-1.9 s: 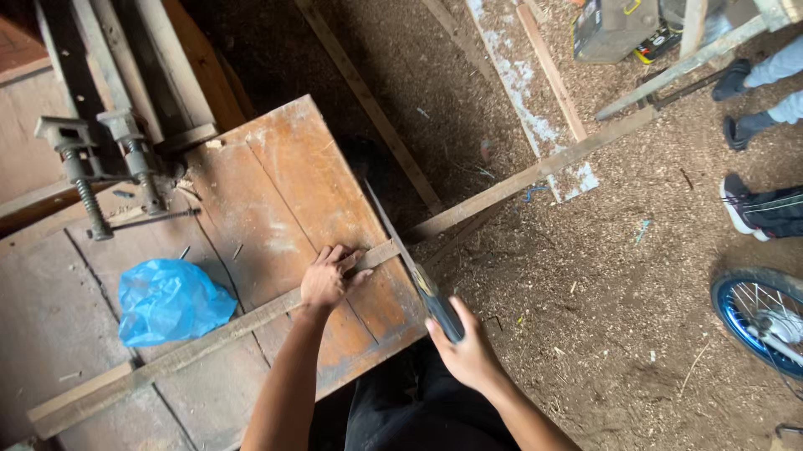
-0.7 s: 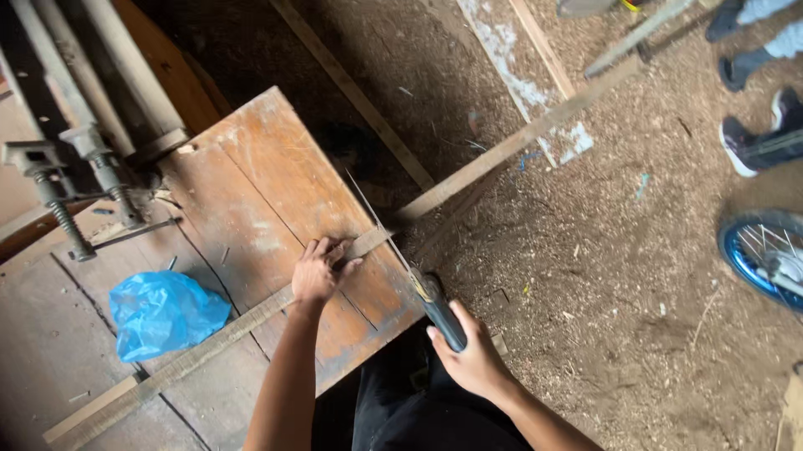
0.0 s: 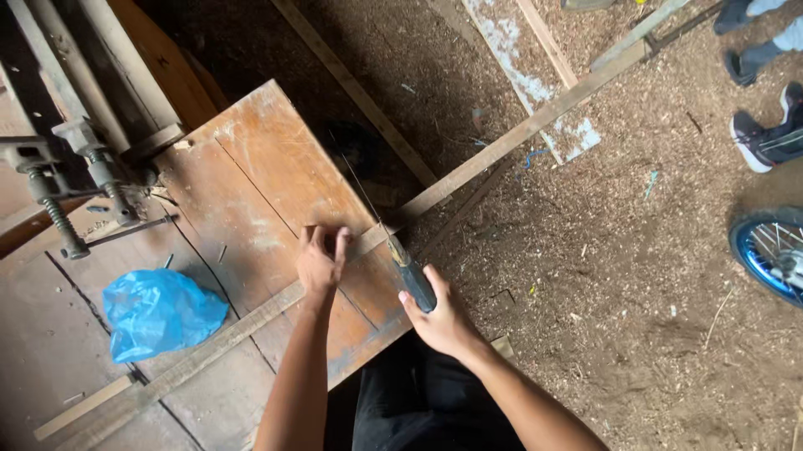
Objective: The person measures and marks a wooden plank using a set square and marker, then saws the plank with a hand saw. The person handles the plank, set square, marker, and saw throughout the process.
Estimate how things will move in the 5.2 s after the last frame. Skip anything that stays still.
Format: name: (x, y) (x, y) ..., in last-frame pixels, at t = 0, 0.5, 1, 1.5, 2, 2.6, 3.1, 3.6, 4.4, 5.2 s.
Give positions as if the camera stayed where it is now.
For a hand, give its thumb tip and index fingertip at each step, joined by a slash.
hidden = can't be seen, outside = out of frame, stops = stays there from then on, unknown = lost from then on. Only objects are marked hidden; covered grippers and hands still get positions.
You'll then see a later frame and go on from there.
hand saw with dark handle: (393, 246) (401, 253) (409, 244) (407, 248) (413, 250) (399, 241) (426, 266) (428, 279) (388, 232) (429, 284)
left hand: (345, 233)/(333, 238) (360, 237)/(319, 213) (382, 256)/(372, 247) (377, 254)/(372, 238) (375, 252)/(372, 236) (375, 250)/(373, 237) (372, 245)/(368, 233) stops
right hand: (402, 293)/(417, 286) (409, 301)/(422, 296) (425, 290)/(435, 288) (424, 299)/(428, 291) (430, 303)/(436, 287) (415, 290)/(424, 297) (439, 310)/(449, 325) (445, 335)/(455, 350) (399, 284)/(410, 298) (450, 335)/(460, 352)

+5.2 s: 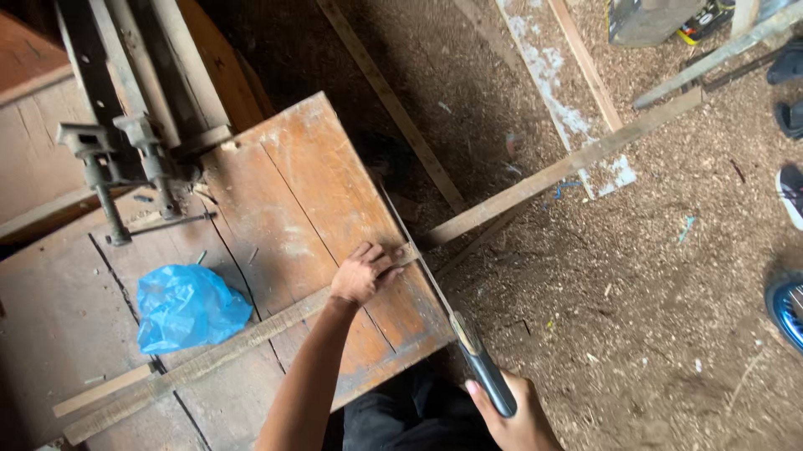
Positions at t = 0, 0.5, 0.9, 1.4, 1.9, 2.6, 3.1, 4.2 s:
hand saw with dark handle: (457, 323) (445, 297) (420, 254) (428, 262) (448, 294) (429, 268) (452, 307) (454, 315)
right hand: (472, 380)/(480, 398) (454, 355)/(461, 369) (424, 302)/(433, 317) (437, 311)/(446, 329) (460, 352)/(464, 363) (439, 325)/(447, 342) (467, 366)/(472, 375) (468, 377)/(473, 388)

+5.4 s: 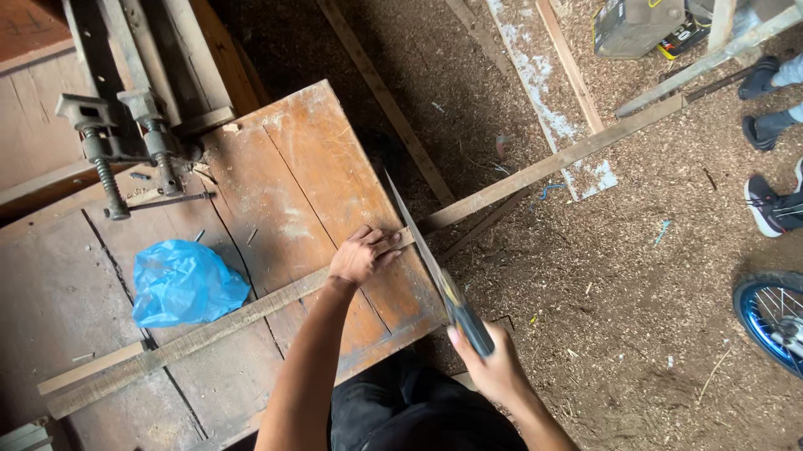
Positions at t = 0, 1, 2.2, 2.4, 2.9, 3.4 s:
hand saw with dark handle: (444, 278) (455, 308) (456, 291) (455, 287) (439, 270) (450, 293)
long narrow wooden plank: (381, 247) (379, 242) (372, 242) (370, 240) (367, 237) (380, 233)
left hand: (396, 255)/(397, 238) (393, 254)/(394, 233) (386, 251)/(376, 227) (386, 246)/(373, 223) (385, 241)/(369, 220) (375, 219)/(352, 225)
right hand: (448, 331)/(454, 347) (471, 376)/(482, 392) (485, 360)/(488, 361) (485, 355)/(478, 342) (464, 329)/(475, 340) (465, 369)/(478, 357)

